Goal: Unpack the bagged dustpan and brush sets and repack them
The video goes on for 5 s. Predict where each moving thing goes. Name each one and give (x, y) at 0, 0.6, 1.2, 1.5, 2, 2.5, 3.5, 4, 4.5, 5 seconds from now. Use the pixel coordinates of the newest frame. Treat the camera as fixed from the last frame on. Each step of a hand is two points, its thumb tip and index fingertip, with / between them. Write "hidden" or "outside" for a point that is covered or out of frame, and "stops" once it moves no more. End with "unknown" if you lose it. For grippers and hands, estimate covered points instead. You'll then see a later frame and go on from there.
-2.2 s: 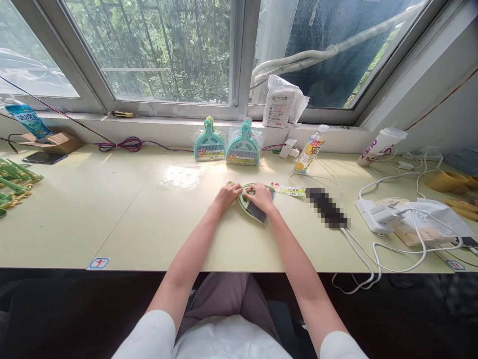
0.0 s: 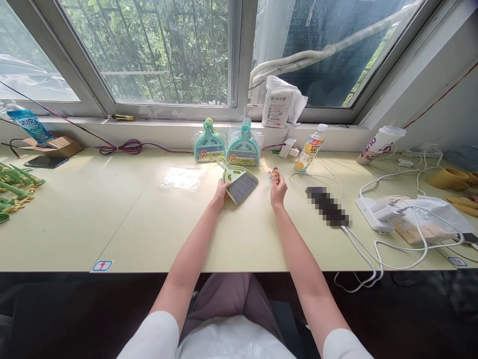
green dustpan and brush set: (239, 183) (240, 181) (240, 180) (242, 179) (250, 178) (250, 179) (248, 185) (240, 190) (244, 180) (249, 176)
yellow-green paper label: (275, 176) (246, 183) (245, 184) (246, 183) (254, 182) (254, 182) (252, 187) (247, 191) (248, 183) (253, 180)
clear plastic bag: (181, 178) (181, 178) (181, 178) (181, 178) (181, 178) (203, 185) (206, 182) (214, 184) (220, 158) (244, 162)
left hand: (234, 181)/(229, 177) (237, 187)/(232, 177) (237, 188)/(232, 176) (238, 187)/(235, 175) (213, 179)/(210, 169) (209, 183)/(212, 179) (212, 186)/(213, 176) (213, 182)/(216, 174) (220, 174)/(203, 164) (237, 180)/(242, 181)
right hand: (272, 175)/(272, 171) (241, 190)/(237, 179) (239, 190)/(240, 174) (252, 182)/(253, 179) (255, 184)/(256, 181) (254, 184)/(256, 183) (254, 187)/(254, 186) (249, 190)/(247, 188) (250, 184)/(251, 183) (252, 181)/(254, 181)

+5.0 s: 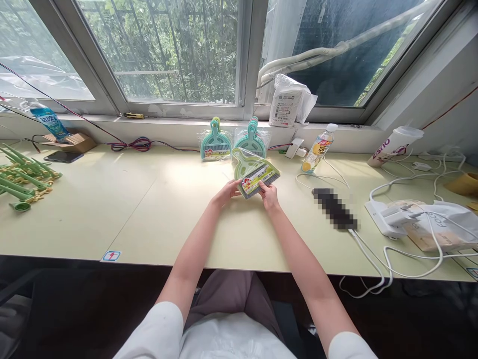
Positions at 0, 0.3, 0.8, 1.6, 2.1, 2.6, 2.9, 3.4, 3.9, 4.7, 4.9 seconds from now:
clear plastic bag: (249, 161) (248, 160) (248, 160) (251, 166) (252, 166) (255, 168) stops
left hand: (242, 179)/(247, 180) (239, 178)/(242, 173) (242, 179)/(242, 174) (246, 187)/(245, 177) (243, 185)/(243, 177) (248, 188)/(249, 179) (248, 189)/(249, 179) (247, 187)/(247, 179) stops
right hand: (257, 180)/(259, 181) (255, 182)/(257, 181) (254, 181)/(256, 180) (264, 178)/(264, 175) (264, 183)/(260, 178) (264, 185)/(265, 178) (267, 184)/(265, 178) stops

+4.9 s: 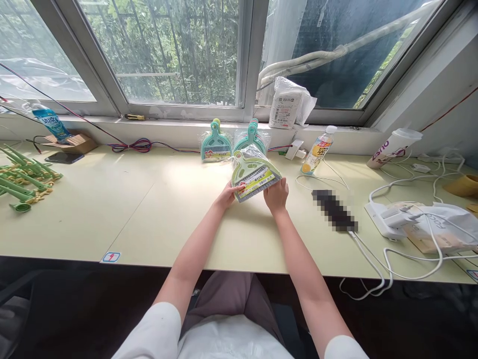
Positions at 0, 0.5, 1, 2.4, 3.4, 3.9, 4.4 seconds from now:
green dustpan and brush set: (253, 176) (252, 175) (250, 174) (251, 175) (234, 188) (229, 189) (240, 181)
yellow-green paper label: (256, 182) (256, 181) (253, 181) (253, 182) (239, 191) (235, 192) (244, 184)
clear plastic bag: (254, 171) (253, 170) (251, 170) (251, 172) (235, 189) (232, 190) (241, 181)
left hand: (246, 187)/(245, 177) (245, 186)/(243, 175) (244, 187)/(241, 173) (240, 179)/(244, 179) (224, 176)/(240, 180) unknown
right hand: (268, 185)/(265, 181) (268, 183)/(268, 183) (268, 186)/(268, 177) (259, 181)/(262, 180) (247, 189)/(248, 185) (244, 190)/(243, 186) (251, 184)/(252, 181)

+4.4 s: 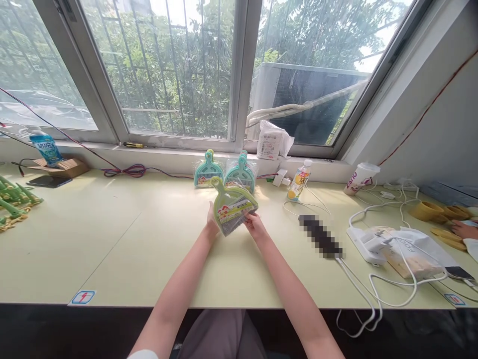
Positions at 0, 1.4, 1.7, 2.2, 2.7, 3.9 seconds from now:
green dustpan and brush set: (232, 207) (229, 197) (235, 200) (240, 203) (246, 206) (245, 183)
yellow-green paper label: (235, 210) (231, 196) (236, 201) (240, 206) (247, 207) (245, 187)
clear plastic bag: (233, 207) (231, 200) (236, 203) (240, 203) (247, 206) (245, 183)
right hand: (243, 210)/(244, 207) (260, 212)/(255, 200) (253, 209)/(252, 206) (256, 206)/(255, 206) (259, 211)/(262, 205) (259, 194)/(259, 191)

